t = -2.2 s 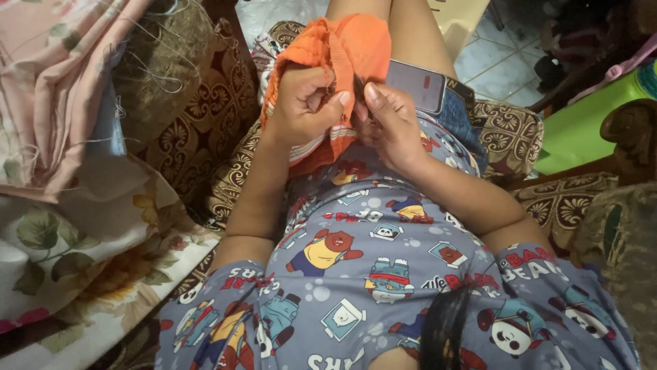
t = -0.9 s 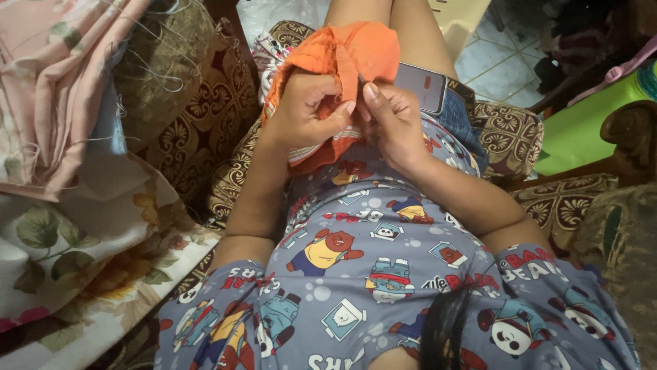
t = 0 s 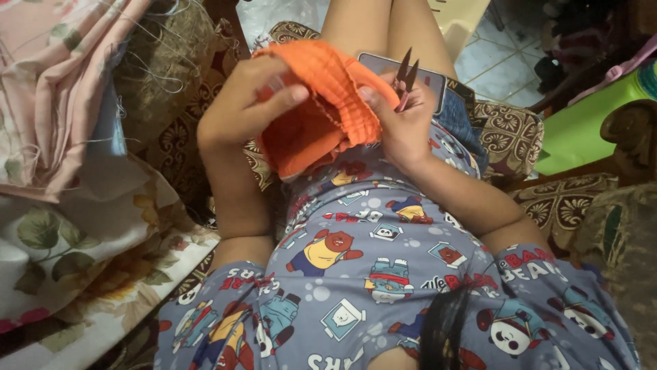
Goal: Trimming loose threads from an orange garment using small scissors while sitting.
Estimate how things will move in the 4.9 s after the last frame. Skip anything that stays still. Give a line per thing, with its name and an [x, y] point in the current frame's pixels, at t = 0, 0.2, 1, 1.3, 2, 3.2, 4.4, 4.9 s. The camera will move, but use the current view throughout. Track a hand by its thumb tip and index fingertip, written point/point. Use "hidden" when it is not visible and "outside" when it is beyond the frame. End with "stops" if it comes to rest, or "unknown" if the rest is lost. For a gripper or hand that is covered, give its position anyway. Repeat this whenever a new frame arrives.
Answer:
orange garment: [320, 103] [331, 88] [336, 89] [335, 94] [340, 68] stops
small pink thread scissors: [404, 80] [390, 85] [395, 77] [406, 61] [370, 98] [370, 91] [366, 92] [366, 86]
left hand: [303, 90]/[317, 79] [330, 66]/[329, 49] [343, 83]/[334, 81] [339, 82]/[322, 91] [350, 65]/[343, 75] [342, 58]/[342, 74] [334, 53]/[339, 68] [338, 58]/[340, 72]
right hand: [364, 90]/[367, 93] [341, 105]/[364, 100] [349, 91]/[369, 84] [365, 79]/[377, 73] [386, 83]/[359, 120] [384, 75]/[362, 114] [378, 77]/[360, 116] [376, 77]/[364, 112]

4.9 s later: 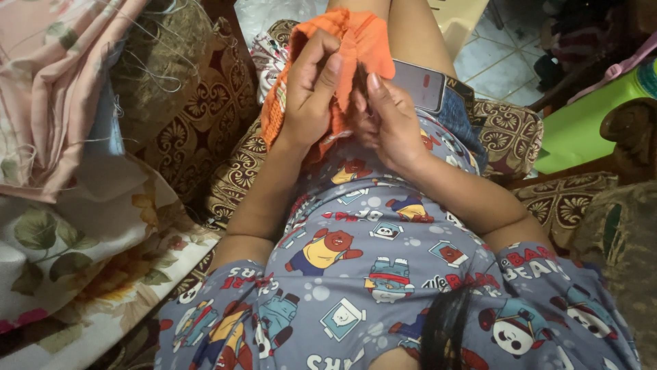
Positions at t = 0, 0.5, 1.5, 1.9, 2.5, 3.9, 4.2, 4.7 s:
left hand: [336, 55]/[338, 70] [339, 61]/[343, 75] [335, 65]/[338, 78] [335, 63]/[338, 76] [336, 64]/[338, 78] [339, 80]/[342, 92] stops
right hand: [374, 75]/[363, 110] [372, 77]/[369, 112] [377, 82]/[366, 116] [376, 83]/[365, 116] [376, 82]/[366, 115] [382, 83]/[370, 119] [385, 88]/[369, 119] [380, 89]/[367, 121]

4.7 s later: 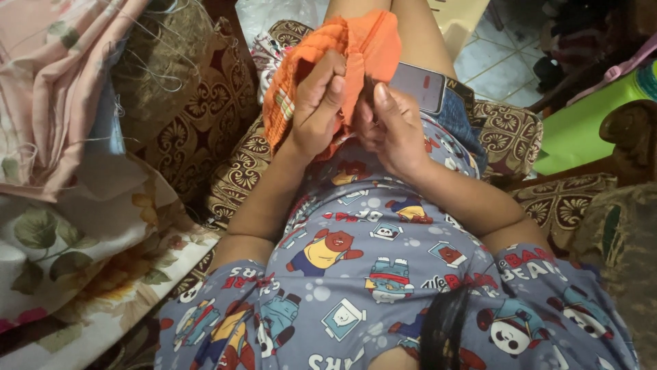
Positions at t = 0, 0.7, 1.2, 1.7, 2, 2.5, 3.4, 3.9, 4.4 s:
orange garment: [337, 62] [334, 62] [334, 64] [328, 77] [311, 118] [293, 114] [322, 91] [319, 101] [324, 96]
small pink thread scissors: [370, 90] [370, 89] [367, 89] [357, 94] [370, 111] [325, 136] [388, 74] [379, 76] [395, 68]
left hand: [342, 78]/[340, 94] [343, 84]/[336, 101] [347, 88]/[335, 101] [316, 78]/[318, 85] [315, 123]/[299, 129] [268, 92]/[259, 32] [332, 93]/[329, 85] [319, 99]/[308, 98] [329, 91]/[286, 96]
right hand: [381, 90]/[368, 121] [380, 85]/[372, 120] [377, 85]/[370, 120] [370, 98]/[363, 126] [327, 126]/[355, 99] [298, 151]/[317, 143] [347, 84]/[350, 82] [342, 87]/[346, 84] [362, 74]/[370, 74]

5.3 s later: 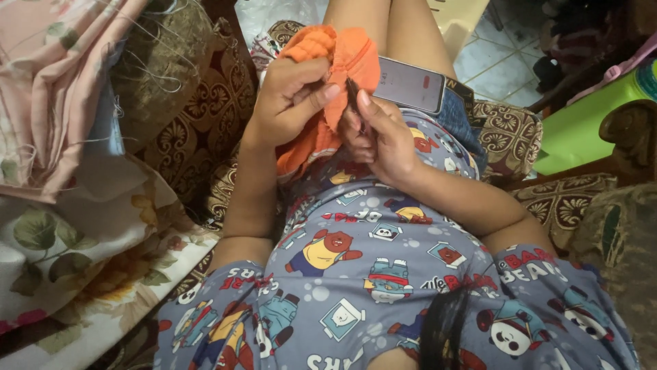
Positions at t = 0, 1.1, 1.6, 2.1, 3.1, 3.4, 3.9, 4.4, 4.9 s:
orange garment: [331, 87] [331, 87] [331, 87] [330, 93] [317, 119] [312, 99] [330, 64] stops
small pink thread scissors: [354, 100] [354, 98] [352, 100] [347, 105] [376, 88] [387, 83] [398, 77] [398, 75] [412, 88]
left hand: [339, 85]/[305, 100] [338, 94]/[306, 103] [335, 97]/[296, 107] [331, 107]/[297, 113] [336, 143]/[339, 135] [307, 77]/[313, 38] [380, 106]/[334, 82] [349, 80]/[323, 89] [342, 77]/[315, 85]
right hand: [364, 94]/[359, 129] [361, 94]/[365, 130] [362, 98]/[361, 134] [356, 101]/[360, 135] [334, 104]/[349, 96] [347, 96]/[359, 95] [355, 83]/[372, 88] [365, 79]/[368, 83] [424, 89]/[386, 112]

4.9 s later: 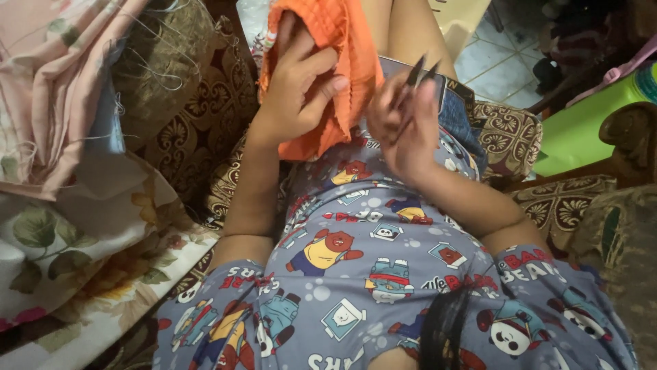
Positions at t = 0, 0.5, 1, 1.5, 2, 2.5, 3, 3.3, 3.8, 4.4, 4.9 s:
small pink thread scissors: [414, 87] [356, 105] [359, 101] [356, 98] [352, 96] [349, 99] [354, 97] [355, 98] stops
left hand: [344, 76]/[317, 83] [334, 67]/[319, 77] [338, 68]/[323, 77] [337, 72]/[332, 80] [336, 76]/[330, 84] [334, 82]/[334, 89] [337, 82]/[335, 88] [341, 87]/[325, 94] [340, 85]/[310, 92] [342, 85]/[334, 92] [342, 88]/[326, 94]
right hand: [427, 88]/[387, 111] [363, 93]/[354, 128] [364, 90]/[359, 126] [360, 91]/[362, 124] [361, 93]/[361, 127] [356, 100]/[361, 131] [361, 100]/[362, 131] stops

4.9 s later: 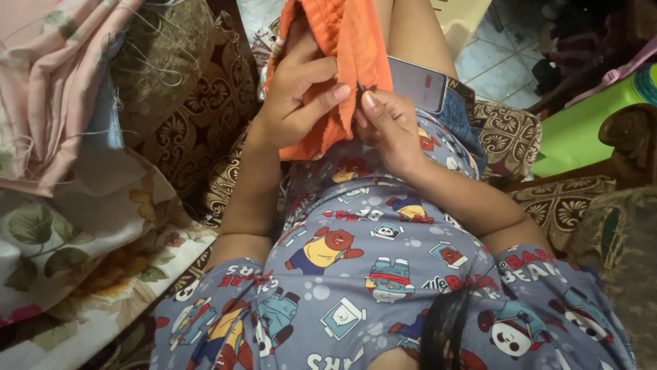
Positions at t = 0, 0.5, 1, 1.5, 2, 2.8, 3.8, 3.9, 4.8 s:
orange garment: [338, 66] [336, 66] [336, 66] [335, 66] [337, 66] [335, 70] [315, 92] stops
small pink thread scissors: [361, 92] [361, 94] [359, 94] [356, 92] [360, 93] [380, 98] [362, 101] [365, 101] [345, 152]
left hand: [346, 86]/[329, 92] [345, 87]/[329, 90] [346, 92]/[322, 99] [339, 83]/[320, 91] [345, 92]/[327, 98] [349, 104]/[329, 102] [321, 100]/[284, 111] [318, 86]/[290, 104] [330, 86]/[297, 93]
right hand: [368, 99]/[369, 130] [368, 102]/[363, 130] [365, 98]/[372, 130] [364, 97]/[363, 130] [366, 93]/[367, 129] [352, 90]/[356, 95] [333, 101]/[345, 101] [332, 102]/[346, 100] [334, 159]/[315, 155]

